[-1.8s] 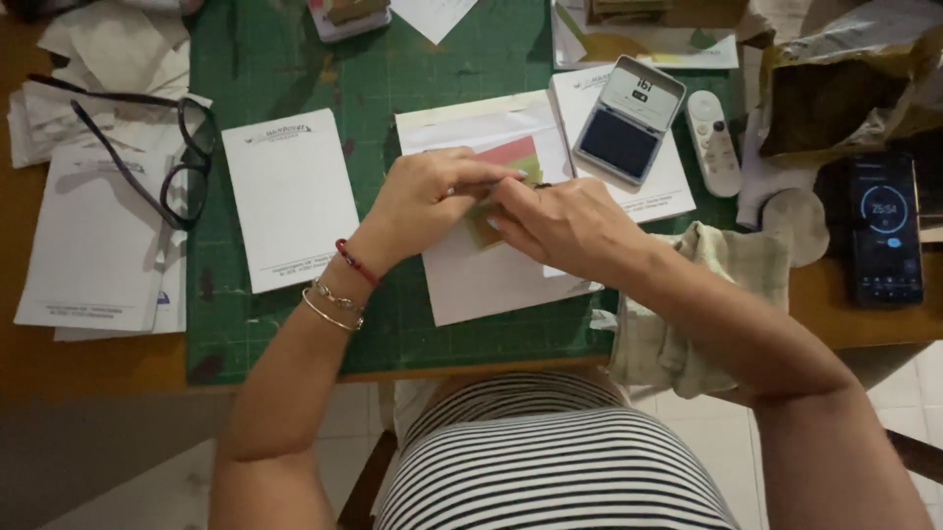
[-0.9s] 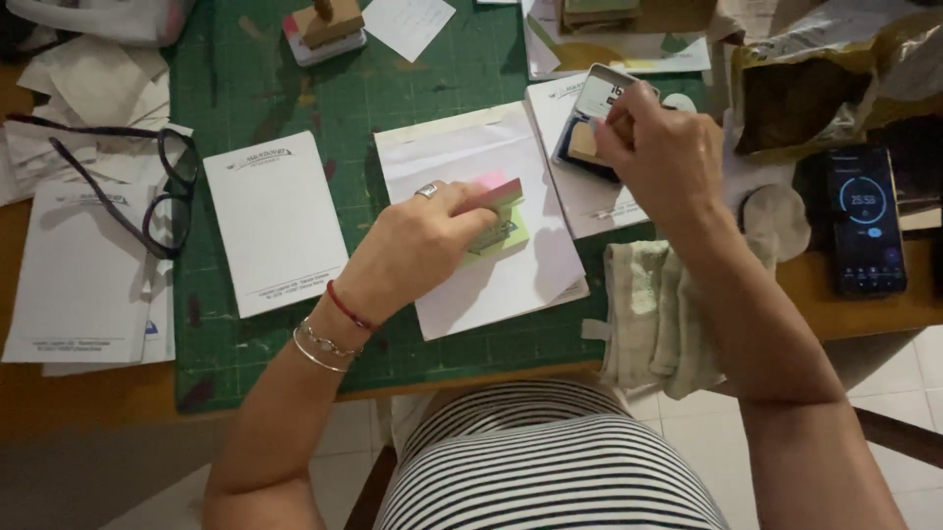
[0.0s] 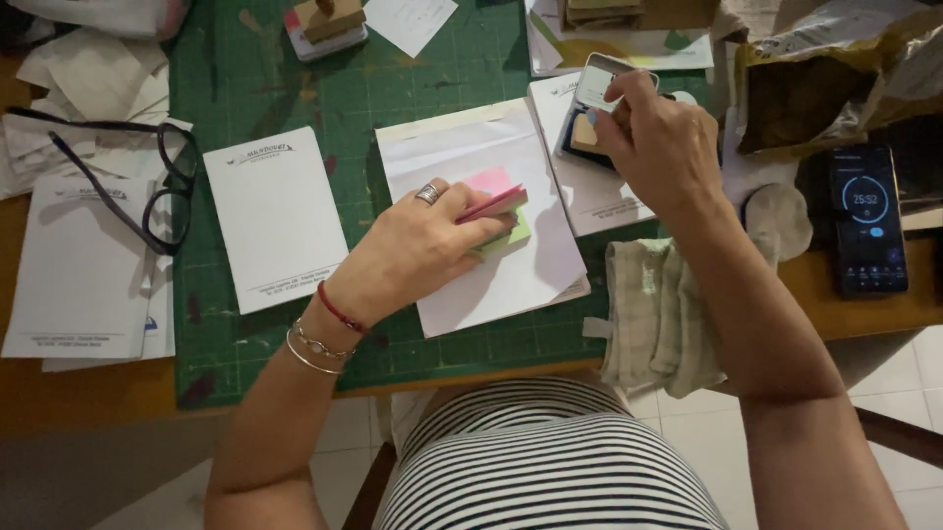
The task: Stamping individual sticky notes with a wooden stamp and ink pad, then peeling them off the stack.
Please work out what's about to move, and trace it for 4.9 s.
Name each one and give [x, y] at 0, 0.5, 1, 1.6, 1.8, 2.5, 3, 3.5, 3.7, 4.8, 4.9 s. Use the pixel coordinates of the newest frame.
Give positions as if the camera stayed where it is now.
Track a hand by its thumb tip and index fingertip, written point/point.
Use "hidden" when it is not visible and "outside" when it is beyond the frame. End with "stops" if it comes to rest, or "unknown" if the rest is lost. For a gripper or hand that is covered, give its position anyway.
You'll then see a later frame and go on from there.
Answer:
wooden rubber stamp: [592, 130] [595, 128] [595, 129] [595, 128] [594, 129] [595, 130] [588, 127] [586, 125] [586, 125] [488, 238] [487, 239]
left hand: [473, 250]/[499, 220] [474, 249]/[502, 218] [473, 251]/[503, 219] [472, 250]/[504, 219] [470, 243]/[504, 217] [474, 229]/[495, 223] [462, 220]/[505, 211] [471, 219]/[501, 211] [471, 217]/[500, 209] [472, 209]/[497, 193] [471, 207]/[497, 191]
right hand: [603, 110]/[620, 98] [605, 112]/[620, 99] [604, 112]/[619, 99] [604, 112]/[620, 100] [604, 112]/[619, 101] [602, 122]/[621, 105] [594, 117]/[614, 89] [592, 114]/[611, 103] [597, 112]/[616, 101] [488, 233]/[488, 215] [486, 234]/[485, 216]

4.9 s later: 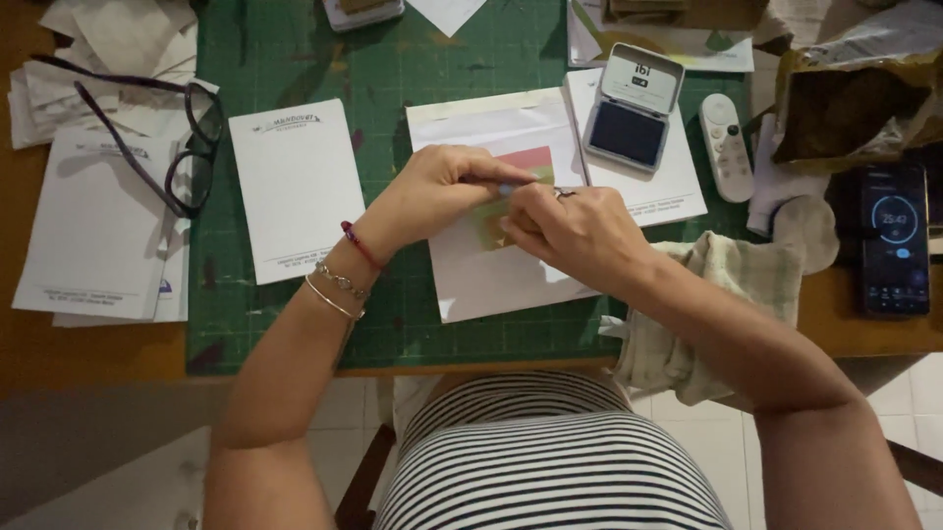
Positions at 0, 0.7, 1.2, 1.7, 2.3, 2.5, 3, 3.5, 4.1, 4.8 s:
wooden rubber stamp: [516, 227] [515, 227] [639, 188] [646, 121] [625, 120] [627, 118] [627, 116] [628, 117] [628, 118] [637, 115]
left hand: [503, 193]/[532, 179] [499, 191]/[537, 174] [494, 192]/[533, 181] [497, 196]/[522, 201] [501, 210]/[520, 208] [509, 214]/[523, 214] [498, 248]/[528, 199] [497, 243]/[531, 199] [494, 223]/[528, 202] [511, 198]/[513, 201]
right hand: [514, 222]/[517, 203] [507, 227]/[511, 209] [661, 153]/[678, 144] [657, 106]/[689, 92] [638, 108]/[661, 96] [638, 101]/[663, 86] [638, 106]/[663, 89] [638, 106]/[662, 89] [637, 106]/[662, 88] [651, 103]/[674, 91]

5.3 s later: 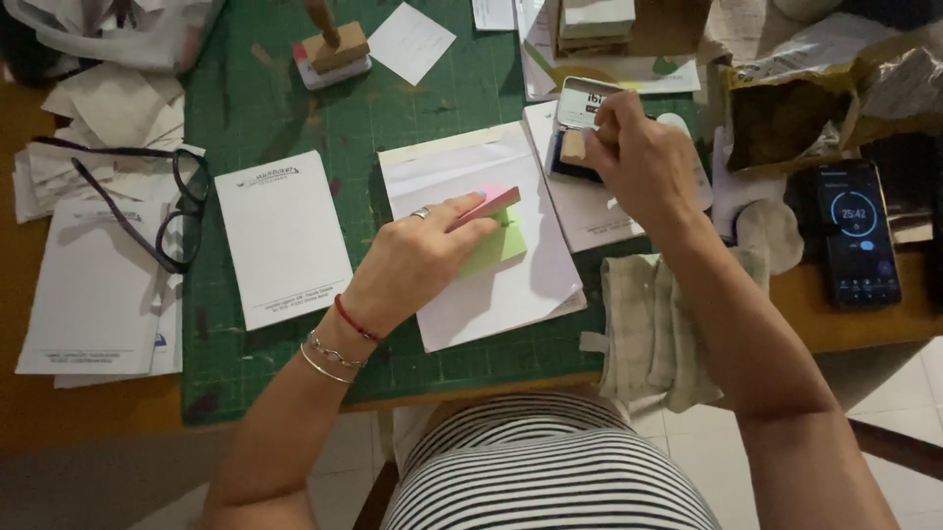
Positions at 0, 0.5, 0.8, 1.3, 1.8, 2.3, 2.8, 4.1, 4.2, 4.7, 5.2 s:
wooden rubber stamp: [584, 146] [584, 144] [549, 235] [489, 249] [490, 246] [498, 249] [588, 144] stops
left hand: [472, 232]/[485, 225] [465, 227]/[501, 215] [460, 224]/[496, 202] [468, 214]/[493, 192] [465, 214]/[492, 186] [461, 215]/[489, 186] [475, 224]/[495, 207] [472, 263]/[488, 239] [474, 267]/[488, 239] [466, 250]/[492, 237] [458, 240]/[506, 230]
right hand: [594, 128]/[612, 117] [597, 130]/[615, 118] [562, 216]/[564, 201] [490, 244]/[491, 229] [481, 247]/[485, 229] [515, 238]/[514, 216] [605, 132]/[620, 123] [597, 129]/[614, 113] stops

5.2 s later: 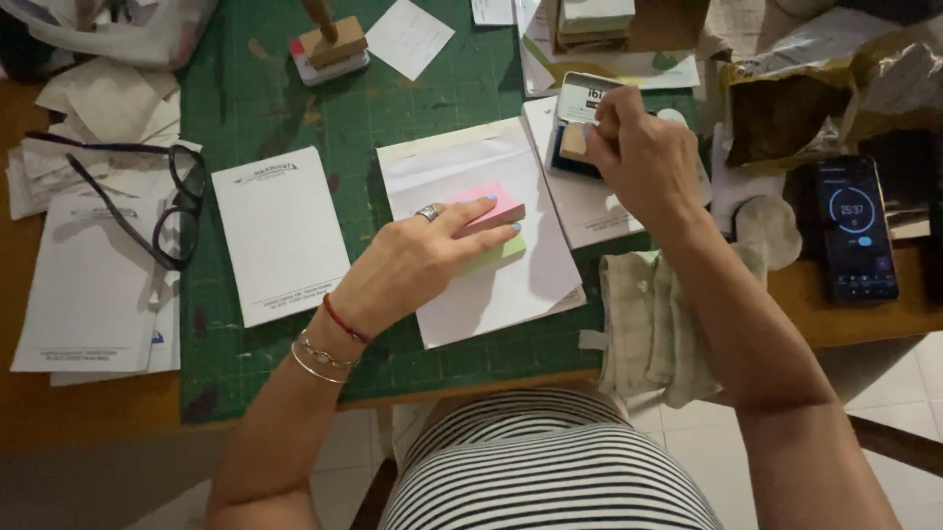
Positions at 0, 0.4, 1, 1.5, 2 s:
wooden rubber stamp: [584, 140] [590, 149] [488, 242] [487, 237] [583, 159]
pink and green sticky note pad: [486, 227] [483, 226] [475, 217] [476, 210] [482, 226]
left hand: [456, 237]/[505, 227] [465, 226]/[499, 215] [460, 212]/[492, 199] [458, 208]/[494, 190] [460, 219]/[488, 213]
right hand: [591, 123]/[612, 112] [608, 132]/[620, 124] [480, 240]/[483, 226] [476, 249]/[485, 229] [604, 141]/[611, 135]

